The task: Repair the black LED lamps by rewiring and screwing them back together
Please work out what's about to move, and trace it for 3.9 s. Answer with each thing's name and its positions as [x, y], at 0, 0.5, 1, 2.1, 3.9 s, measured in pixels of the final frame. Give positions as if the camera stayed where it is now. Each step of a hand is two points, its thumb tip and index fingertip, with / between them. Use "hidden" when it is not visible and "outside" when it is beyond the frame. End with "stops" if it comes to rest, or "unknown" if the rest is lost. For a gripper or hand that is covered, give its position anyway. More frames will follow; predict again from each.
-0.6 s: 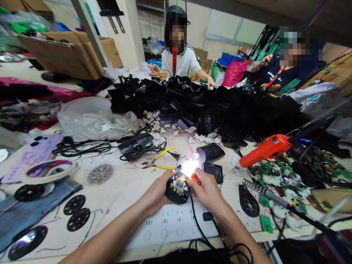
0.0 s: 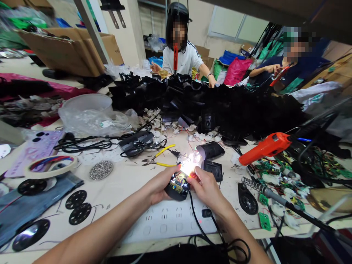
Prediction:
black LED lamp body with power cord: [179, 183] [180, 182] [180, 182] hidden outside
right hand: [190, 177]/[194, 182] [194, 174]/[190, 174] [195, 179]/[192, 185] [225, 195]/[221, 191] outside

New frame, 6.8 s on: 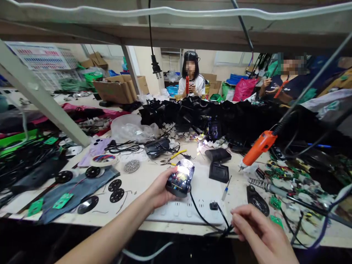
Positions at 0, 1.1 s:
black LED lamp body with power cord: [180, 178] [181, 171]
left hand: [178, 169]/[184, 174] [180, 167]/[180, 163]
right hand: [234, 217]/[231, 222] [200, 182]/[192, 181]

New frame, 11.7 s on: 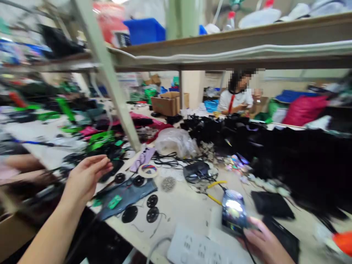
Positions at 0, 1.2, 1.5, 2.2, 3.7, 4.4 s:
black LED lamp body with power cord: [234, 213] [235, 209] [236, 210] hidden [228, 214] [225, 216]
left hand: [110, 160]/[106, 158] [227, 192]/[241, 204] [230, 193]/[243, 206] unknown
right hand: [244, 228]/[243, 223] [248, 224]/[244, 221] [247, 222]/[244, 220] [255, 209]/[248, 217] [303, 254]/[298, 257] [261, 200]/[276, 199]

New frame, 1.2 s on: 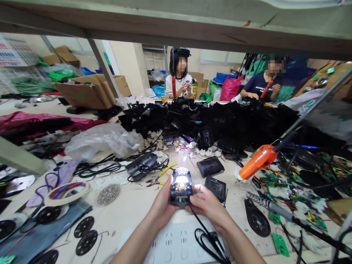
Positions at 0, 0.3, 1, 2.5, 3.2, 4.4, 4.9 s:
black LED lamp body with power cord: [181, 187] [181, 187] hidden [175, 195] [173, 198] [176, 194] [173, 197]
curved black lamp housing cover: [211, 166] [211, 166] [211, 166] [211, 166] [208, 165] [208, 163] [192, 170]
right hand: [189, 196]/[190, 192] [188, 195]/[190, 192] [195, 179]/[193, 187] [223, 195]/[222, 198] [202, 168]/[212, 162] [203, 168]/[212, 154] [189, 181]/[190, 161]

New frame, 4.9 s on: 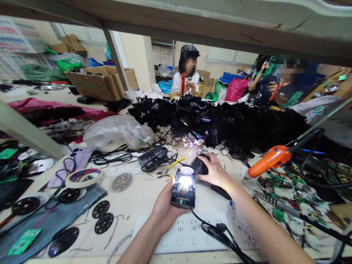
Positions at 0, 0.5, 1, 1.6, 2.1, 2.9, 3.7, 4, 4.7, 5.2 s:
black LED lamp body with power cord: [184, 188] [187, 184] [186, 183] [184, 186] [185, 186] [192, 185] [192, 187] [192, 186] stops
curved black lamp housing cover: [200, 165] [201, 163] [201, 163] [199, 164] [207, 156] [207, 160] [195, 180] stops
left hand: [176, 178]/[187, 183] [179, 177]/[188, 182] [179, 177]/[188, 180] [177, 178]/[187, 183] [177, 177]/[188, 183] [182, 173]/[196, 179] [182, 172]/[200, 178] [182, 171]/[199, 177] stops
right hand: [197, 175]/[198, 157] [186, 203]/[181, 196] [186, 203]/[187, 198] [196, 177]/[199, 156] [203, 168]/[207, 147] [207, 176]/[208, 150] [198, 197]/[194, 167] stops

